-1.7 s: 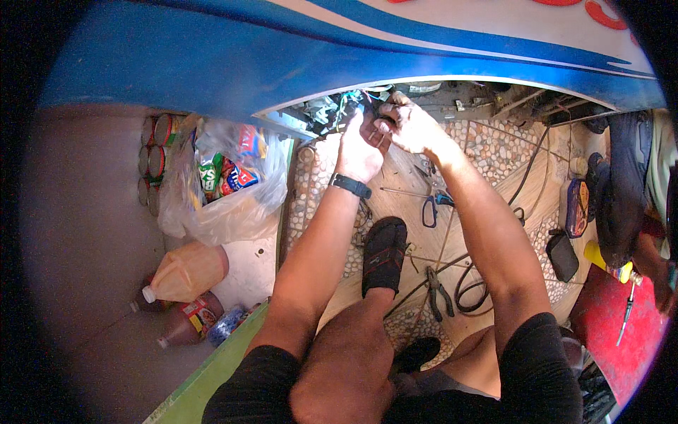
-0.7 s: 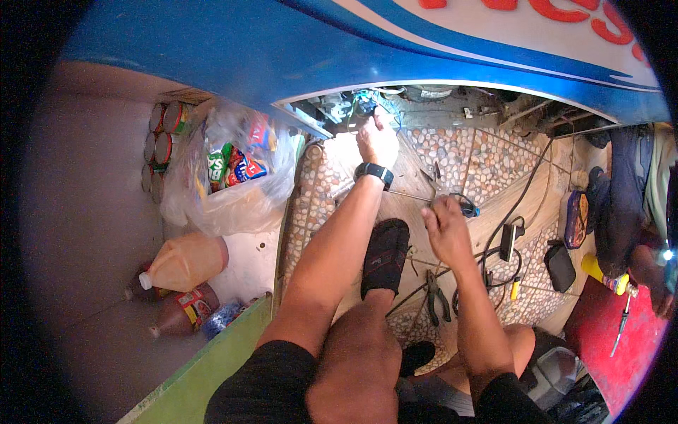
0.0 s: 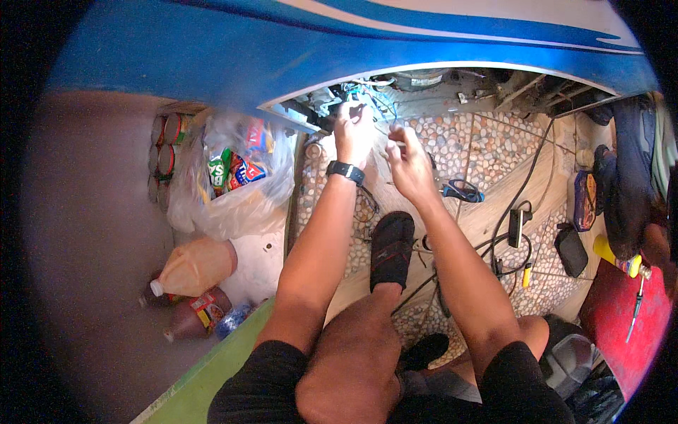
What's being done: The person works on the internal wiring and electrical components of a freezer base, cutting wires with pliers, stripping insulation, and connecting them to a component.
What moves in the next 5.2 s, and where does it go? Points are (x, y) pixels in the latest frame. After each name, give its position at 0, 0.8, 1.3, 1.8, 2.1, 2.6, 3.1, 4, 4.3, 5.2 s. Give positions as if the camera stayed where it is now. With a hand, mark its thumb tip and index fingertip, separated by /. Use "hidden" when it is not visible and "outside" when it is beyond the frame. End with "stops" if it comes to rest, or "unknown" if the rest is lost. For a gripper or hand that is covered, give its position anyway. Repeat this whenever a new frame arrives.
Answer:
small black electrical component: (356, 110) (373, 124) (401, 177) (422, 220) (422, 220) (422, 220) (422, 220) (422, 220) (422, 220) hidden
bunch of colored freezer wires: (358, 95) (361, 92) (360, 95) (361, 101) (361, 101) (370, 98) (374, 96) (367, 94) (368, 95) (367, 90)
left hand: (365, 108)/(363, 107) (355, 92)/(361, 97) (359, 107)/(361, 104) (408, 137)/(405, 139) (389, 133)/(392, 134) (364, 96)/(367, 97) (372, 97)/(378, 97) (356, 95)/(361, 92) (364, 95)/(367, 94) (366, 90)/(369, 87)
right hand: (391, 142)/(394, 134) (365, 133)/(381, 117) (410, 223)/(422, 205) (417, 168)/(422, 158) (408, 154)/(407, 154) (382, 113)/(387, 115) (380, 109)/(384, 102) (375, 106)/(378, 101) (378, 100)/(376, 102) (369, 102)/(367, 102)

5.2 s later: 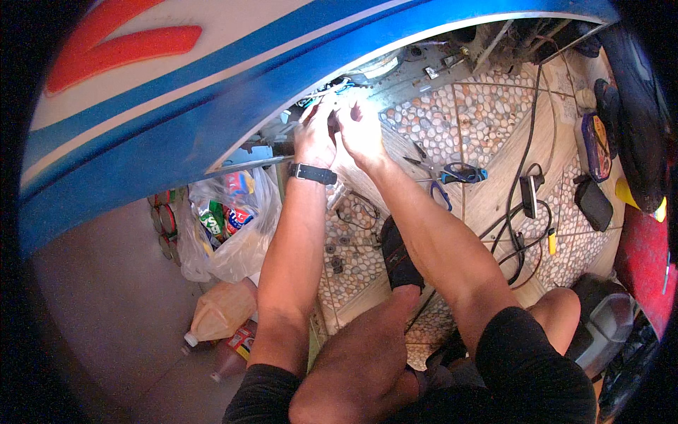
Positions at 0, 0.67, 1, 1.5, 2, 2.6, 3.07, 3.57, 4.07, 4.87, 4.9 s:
right hand: (337, 107)/(336, 107) (347, 114)/(350, 94) (343, 109)/(348, 101) (345, 102)/(343, 103) (341, 113)/(344, 102) (341, 119)/(345, 112) (345, 111)/(350, 102) (346, 103)/(342, 103) (340, 115)/(344, 104) (333, 112)/(334, 114) (332, 112)/(333, 114)

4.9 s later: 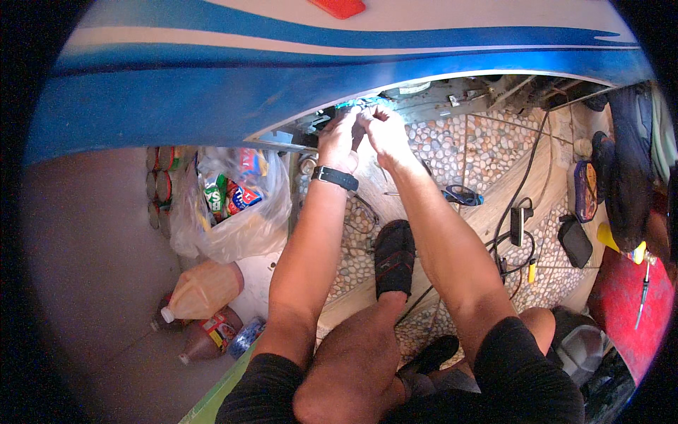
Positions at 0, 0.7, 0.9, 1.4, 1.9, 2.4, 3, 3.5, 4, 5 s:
black electrical tape roll: hidden (435, 248) (433, 247) (434, 248) (421, 244) (418, 240) (416, 239) (410, 230) (404, 230) (398, 220)
bunch of colored freezer wires: (360, 105) (351, 104) (347, 106) (345, 113) stops
left hand: (350, 106)/(354, 108) (343, 106)/(349, 105) (343, 116)/(348, 113) (403, 230)/(402, 223) (410, 239)/(413, 232) (404, 241)/(402, 234) (401, 236)/(399, 217) (398, 228)/(401, 214) (392, 229)/(394, 215) (400, 234)/(399, 199)
right hand: (358, 116)/(358, 118) (441, 238)/(442, 226) (435, 247)/(437, 236) (437, 259)/(437, 247) (427, 255)/(425, 246) (421, 256)/(421, 249) (418, 253)/(420, 243) (409, 240)/(415, 233) (406, 240)/(414, 233) (414, 221)/(415, 214)

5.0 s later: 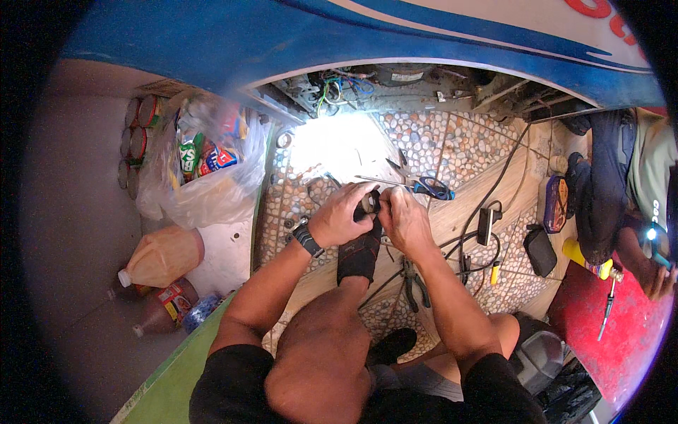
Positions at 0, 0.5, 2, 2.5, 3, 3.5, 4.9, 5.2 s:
black electrical tape roll: (371, 201) (369, 173) (364, 135) (341, 101) (338, 101) (348, 103) stops
left hand: (371, 216)/(374, 182) (370, 185)/(372, 151) (357, 139)/(358, 117) (335, 102)/(334, 96) (331, 105)/(333, 99) (336, 98)/(335, 99) (337, 109)/(341, 102) (323, 90)/(335, 95)
right hand: (385, 206)/(388, 198) (381, 175)/(381, 168) (374, 137)/(373, 131) (352, 102)/(349, 98) (341, 93)/(340, 91) (350, 95)/(345, 87) (349, 94)/(349, 90) (350, 97)/(351, 93)

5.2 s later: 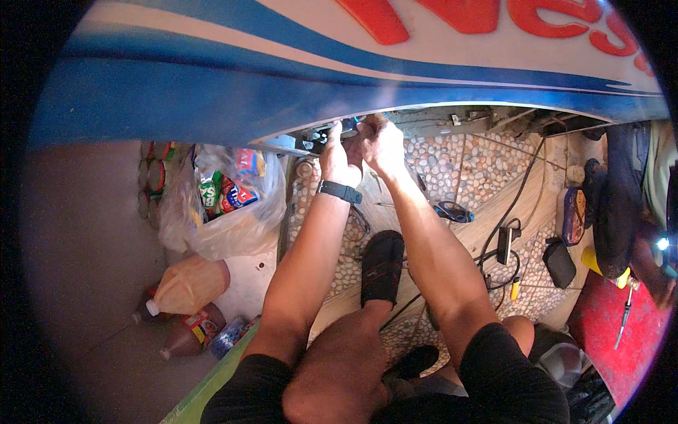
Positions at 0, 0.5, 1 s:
right hand: (363, 126)/(364, 121) (364, 139)/(363, 131) (351, 136)/(361, 134)

